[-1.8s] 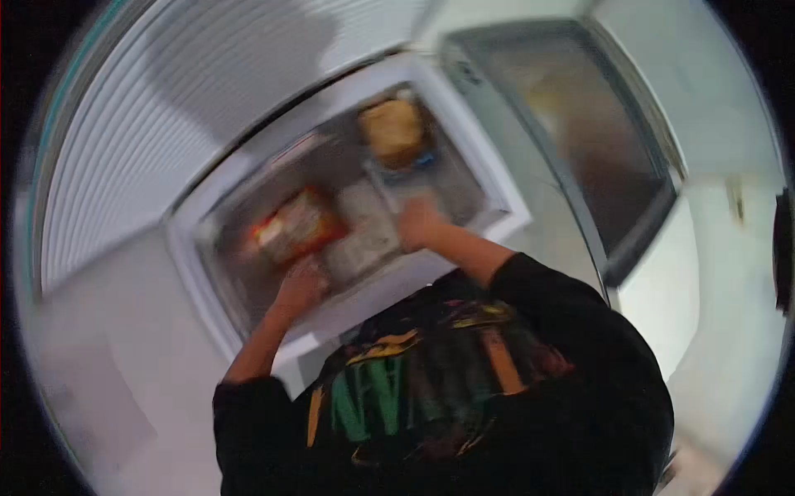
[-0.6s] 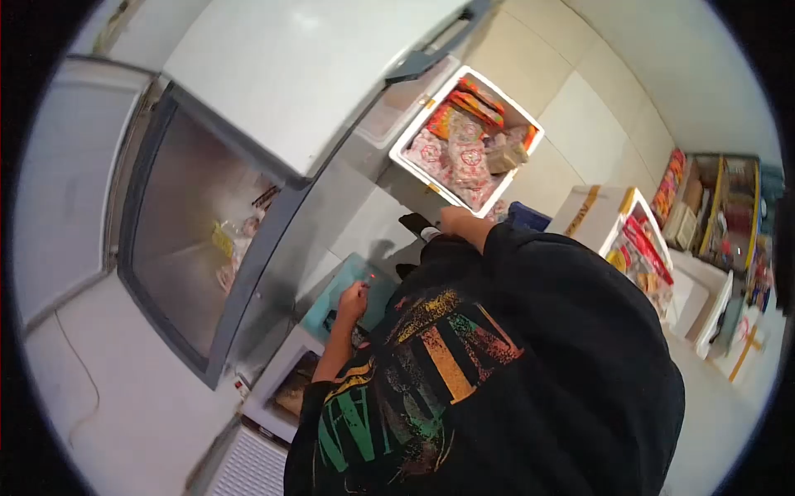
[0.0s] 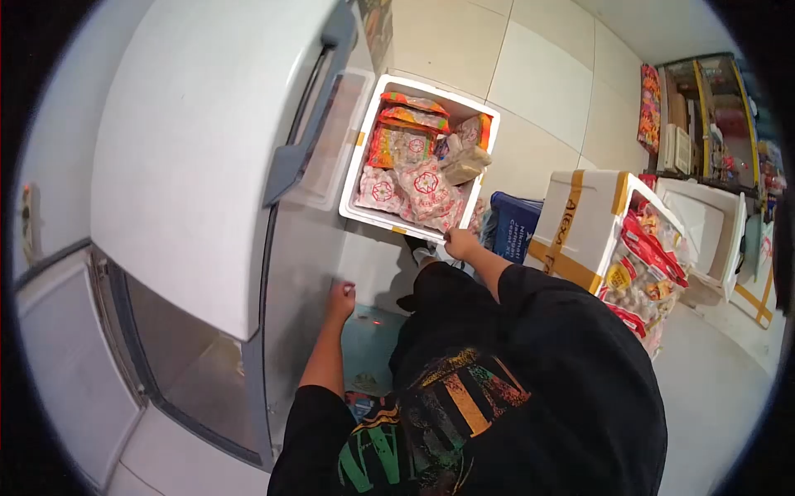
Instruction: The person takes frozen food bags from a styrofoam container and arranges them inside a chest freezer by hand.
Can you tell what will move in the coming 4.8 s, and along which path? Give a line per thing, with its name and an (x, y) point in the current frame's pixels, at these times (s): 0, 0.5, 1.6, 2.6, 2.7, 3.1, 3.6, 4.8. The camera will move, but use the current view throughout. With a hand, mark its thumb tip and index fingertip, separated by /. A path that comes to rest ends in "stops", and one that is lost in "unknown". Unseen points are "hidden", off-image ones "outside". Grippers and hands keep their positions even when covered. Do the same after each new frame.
clear meatball bag with red logo: (426, 187) (426, 183) (424, 217) (418, 217) (419, 221) (426, 205) (440, 208) (439, 218)
left hand: (353, 289)/(352, 286) (408, 208)/(406, 208) (412, 211)/(411, 198) (392, 198)/(391, 197) (389, 194)/(389, 196) (401, 161)/(402, 170) (408, 193)/(408, 193) (415, 213)/(417, 212)
right hand: (448, 245)/(447, 240) (444, 190)/(453, 184) (442, 200)/(443, 196) (425, 213)/(428, 198) (423, 213)/(426, 199) (420, 208)/(435, 196) (444, 205)/(446, 196) (454, 211)/(450, 202)

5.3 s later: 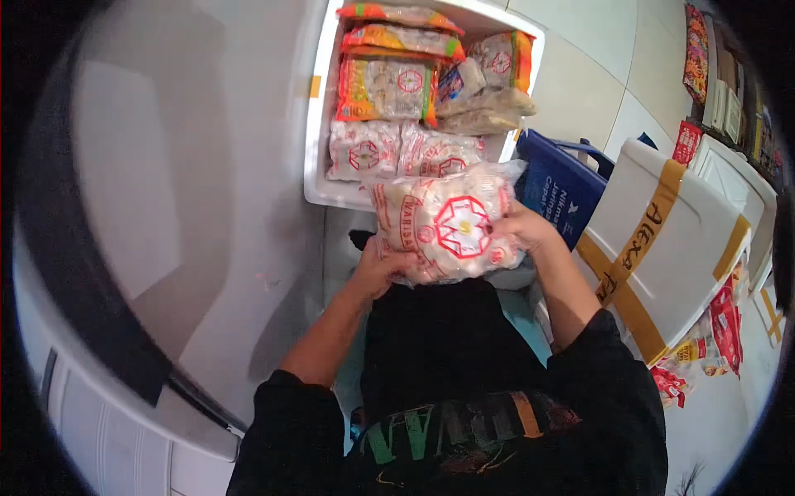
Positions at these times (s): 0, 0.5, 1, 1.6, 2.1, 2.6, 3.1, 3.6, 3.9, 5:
clear meatball bag with red logo: (450, 226) (504, 383) outside outside (380, 480) (382, 469) (385, 476) (379, 460) (375, 459) (370, 451)
left hand: (413, 257)/(420, 235) (425, 447)/(390, 343) outside outside (395, 487)/(388, 477) (389, 478)/(388, 467) (392, 483)/(392, 476) (381, 467)/(385, 461) (386, 472)/(386, 461) (391, 457)/(395, 438)
right hand: (488, 232)/(471, 199) (664, 415)/(617, 298) outside outside (374, 482)/(365, 471) (377, 470)/(368, 461) (380, 478)/(367, 467) (379, 462)/(354, 457) (369, 459)/(354, 448) (357, 459)/(362, 447)

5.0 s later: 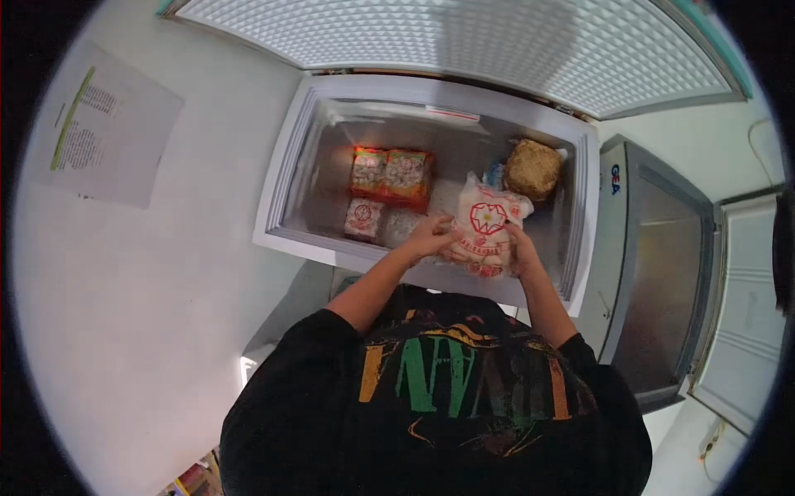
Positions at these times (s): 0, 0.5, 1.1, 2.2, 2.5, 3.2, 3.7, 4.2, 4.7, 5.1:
clear meatball bag with red logo: (486, 224) (390, 192) (368, 227) (363, 223) stops
left hand: (460, 231)/(450, 218) (374, 173)/(367, 184) (359, 213)/(352, 222) (382, 212)/(373, 204) (375, 216)/(367, 204) (385, 221)/(377, 205) (383, 220)/(371, 205) unknown
right hand: (505, 223)/(494, 222) (420, 201)/(433, 187) (463, 264)/(467, 252) (481, 293)/(483, 293) (485, 286)/(486, 292) (481, 302)/(480, 299) (485, 298)/(485, 296) (497, 324)/(497, 322) (474, 287)/(478, 281) (462, 263)/(464, 252)

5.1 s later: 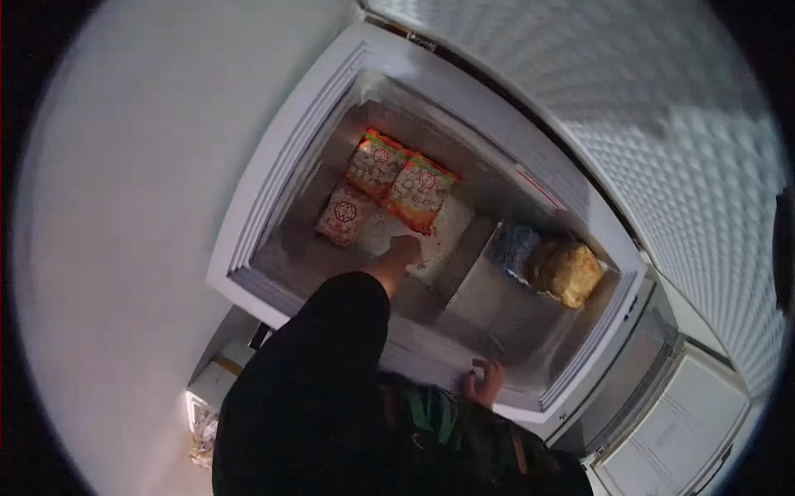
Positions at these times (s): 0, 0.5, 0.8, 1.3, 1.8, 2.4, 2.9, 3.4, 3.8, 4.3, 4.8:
left hand: (420, 253)/(411, 249) (431, 408)/(511, 358) (448, 294)/(469, 261) outside/(552, 466) (444, 261)/(457, 295) (508, 415)/(533, 375) (524, 420)/(516, 426) (458, 431)/(458, 427) (433, 439)/(433, 437) (393, 436)/(399, 437) (383, 439)/(389, 436)
right hand: (472, 373)/(478, 363) (621, 430)/(594, 439) (546, 392)/(517, 366) (605, 487)/(582, 458) (555, 367)/(547, 368) (559, 421)/(546, 407) (513, 464)/(506, 467) (420, 456)/(414, 450) (401, 454)/(397, 451) (380, 437)/(371, 440) (383, 438)/(365, 436)

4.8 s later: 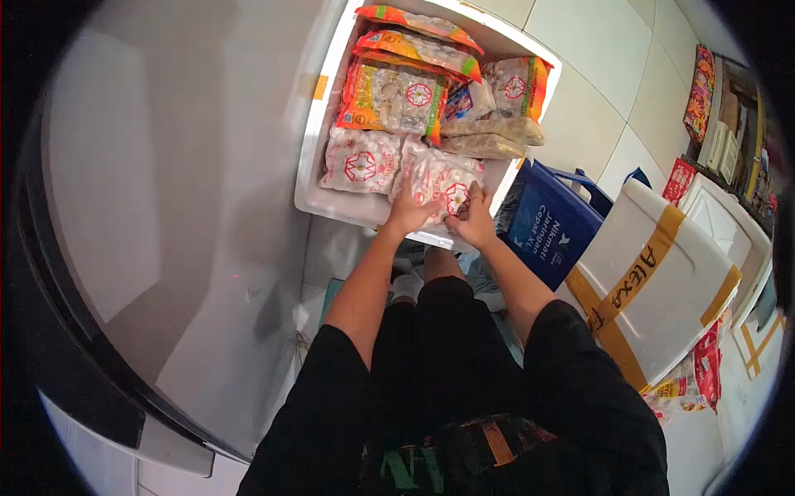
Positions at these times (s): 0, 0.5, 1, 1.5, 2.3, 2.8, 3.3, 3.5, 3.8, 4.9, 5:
clear meatball bag with red logo: (441, 186) (413, 216) (420, 211) (434, 206) (429, 229) (451, 234) (438, 236) (435, 239) (441, 235) (427, 239) (427, 241)
left hand: (440, 201)/(416, 172) (402, 237)/(394, 217) (408, 217)/(389, 203) (424, 209)/(401, 183) (432, 215)/(417, 195) (424, 202)/(408, 206) (413, 203)/(402, 205) (408, 205)/(394, 208) (403, 228)/(396, 205) (404, 229)/(401, 212) (404, 226)/(400, 211)
right hand: (444, 219)/(476, 187) (440, 231)/(441, 208) (443, 227)/(450, 212) (458, 225)/(459, 208) (466, 237)/(511, 155) (461, 232)/(463, 206) (448, 239)/(448, 215) (438, 232)/(441, 211) (440, 225)/(442, 206) (433, 204)/(433, 197) (435, 205)/(435, 197)

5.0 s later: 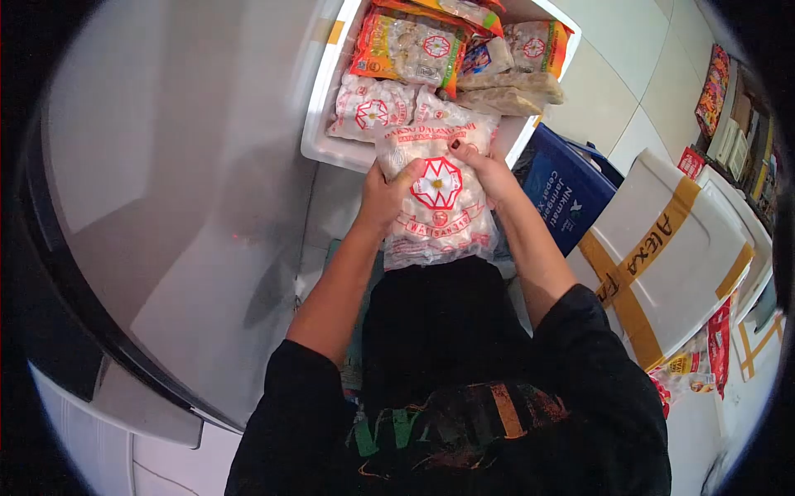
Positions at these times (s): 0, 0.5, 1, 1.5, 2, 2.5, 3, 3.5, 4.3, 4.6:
clear meatball bag with red logo: (437, 192) (465, 254) (289, 492) (317, 408) (348, 323) (380, 310) (394, 247) (469, 250) (482, 221) (477, 225)
left hand: (420, 164)/(414, 152) (436, 234)/(414, 199) (269, 483)/(260, 453) (309, 427)/(310, 408) (350, 347)/(362, 340) (385, 345)/(385, 312) (389, 283)/(409, 266) (472, 272)/(491, 269) (489, 214)/(486, 236) (476, 221)/(470, 240)
right hand: (455, 144)/(452, 139) (487, 194)/(480, 179) outside/(248, 481) (308, 404)/(307, 393) (332, 318)/(334, 310) (365, 312)/(363, 297) (285, 214)/(291, 208) (286, 238)/(290, 239) (285, 225)/(288, 230) (344, 225)/(348, 227)

